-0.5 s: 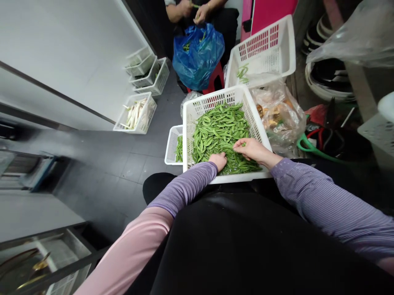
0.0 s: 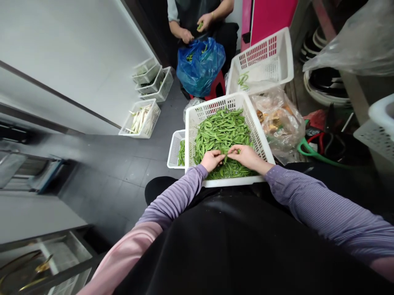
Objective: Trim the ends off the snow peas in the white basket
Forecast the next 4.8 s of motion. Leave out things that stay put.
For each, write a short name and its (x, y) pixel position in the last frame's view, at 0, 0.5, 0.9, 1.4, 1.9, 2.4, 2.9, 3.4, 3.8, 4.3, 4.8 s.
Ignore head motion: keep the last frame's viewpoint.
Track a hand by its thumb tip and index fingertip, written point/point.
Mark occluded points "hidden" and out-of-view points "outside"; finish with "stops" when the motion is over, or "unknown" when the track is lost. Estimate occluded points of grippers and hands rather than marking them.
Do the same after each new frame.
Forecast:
handful of green snow peas: (236, 152) (239, 151) (238, 156) (238, 155) (241, 150) (238, 151) (235, 152) (247, 156) (244, 158) (238, 157) (235, 157)
left hand: (225, 156)/(223, 160) (216, 155)/(217, 150) (224, 156)/(224, 164) (223, 160)/(222, 165) (219, 160)/(223, 155) (209, 161)/(207, 167) (225, 151)/(224, 156) (220, 155)/(218, 158) (226, 159)/(225, 162) (230, 166)/(228, 169) (210, 155)/(210, 158)
right hand: (229, 155)/(229, 154) (233, 157)/(228, 143) (233, 159)/(228, 159) (230, 158)/(229, 156) (228, 153)/(233, 149) (231, 169)/(233, 169) (222, 158)/(229, 160) (234, 144)/(236, 145) (231, 146)/(231, 147) (228, 152)/(227, 150) (224, 161)/(225, 161)

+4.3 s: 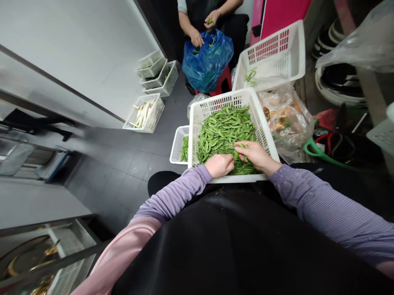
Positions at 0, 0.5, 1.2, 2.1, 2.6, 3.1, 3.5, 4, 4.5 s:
handful of green snow peas: (243, 154) (239, 154) (244, 146) (238, 152) (240, 152) (246, 145) (256, 141) (270, 135) (259, 145)
left hand: (234, 163)/(232, 166) (214, 151)/(214, 154) (224, 155)/(225, 161) (232, 151)/(230, 154) (228, 153)/(230, 154) (222, 167)/(225, 160) (229, 159)/(226, 163) (221, 169)/(223, 168) (227, 160)/(228, 160)
right hand: (233, 148)/(232, 147) (229, 157)/(229, 158) (232, 147)/(235, 150) (230, 156)/(233, 156) (232, 154)/(235, 155) (233, 146)/(240, 145) (235, 157)/(234, 154) (261, 123)/(266, 127) (243, 137)/(250, 138)

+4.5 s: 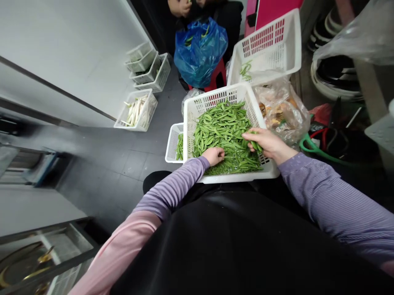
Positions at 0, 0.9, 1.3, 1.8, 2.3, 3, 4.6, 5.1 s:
handful of green snow peas: (256, 144) (238, 150) (246, 146) (261, 136) (279, 125) (234, 155) hidden (260, 137)
left hand: (223, 159)/(224, 159) (221, 150)/(224, 149) (215, 162)/(217, 163) (226, 157)/(224, 161) (222, 166)/(226, 162) (228, 155)/(225, 158) (226, 152)/(231, 156) (229, 164)/(232, 165)
right hand: (240, 137)/(246, 137) (231, 151)/(229, 150) (232, 145)/(234, 144) (231, 153)/(229, 151) (274, 111)/(274, 118) (231, 157)/(229, 155) unknown

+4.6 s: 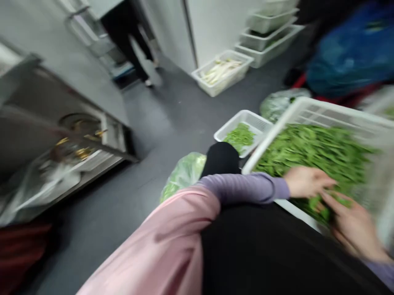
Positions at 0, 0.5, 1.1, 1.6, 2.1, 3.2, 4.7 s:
handful of green snow peas: hidden outside (323, 192) (342, 198) (364, 202) outside (352, 194)
left hand: (327, 185)/(323, 192) (294, 192)/(292, 194) (309, 192)/(313, 186) (325, 189)/(321, 194) (293, 187)/(291, 189) (283, 182)/(279, 180) (317, 190)/(317, 195)

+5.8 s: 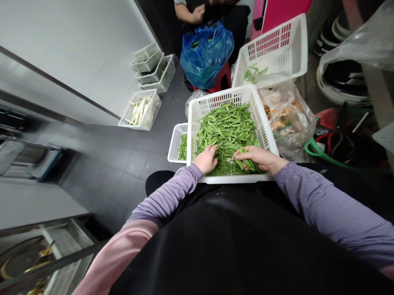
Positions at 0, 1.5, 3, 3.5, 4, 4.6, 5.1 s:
handful of green snow peas: (247, 161) (237, 156) (243, 155) (278, 133) (265, 142) (245, 146) (244, 151)
left hand: (216, 158)/(219, 151) (233, 150)/(225, 154) (226, 162)/(225, 163) (228, 168)/(231, 165) (232, 169)/(235, 167) (231, 159)/(231, 154) (231, 152)/(231, 158)
right hand: (233, 159)/(235, 158) (231, 160)/(234, 157) (234, 162)/(236, 162) (272, 118)/(273, 123) (256, 130)/(260, 129) (233, 150)/(236, 149) (237, 153)/(233, 152)

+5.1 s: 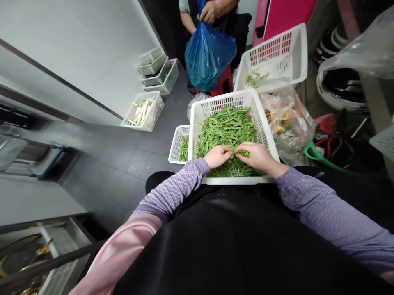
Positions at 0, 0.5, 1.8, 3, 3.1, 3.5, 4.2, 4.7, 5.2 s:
handful of green snow peas: (244, 153) (254, 144) (258, 142) (187, 146) (187, 146) (187, 146) hidden hidden hidden
left hand: (231, 153)/(232, 159) (218, 169)/(219, 168) (216, 170)/(217, 166) (220, 175)/(220, 174) (218, 174)/(219, 174) (222, 167)/(227, 169) (241, 177)/(239, 176) (244, 157)/(239, 160) (237, 159)/(235, 164)
right hand: (237, 154)/(233, 153) (240, 146)/(240, 143) (245, 141)/(249, 140) unknown

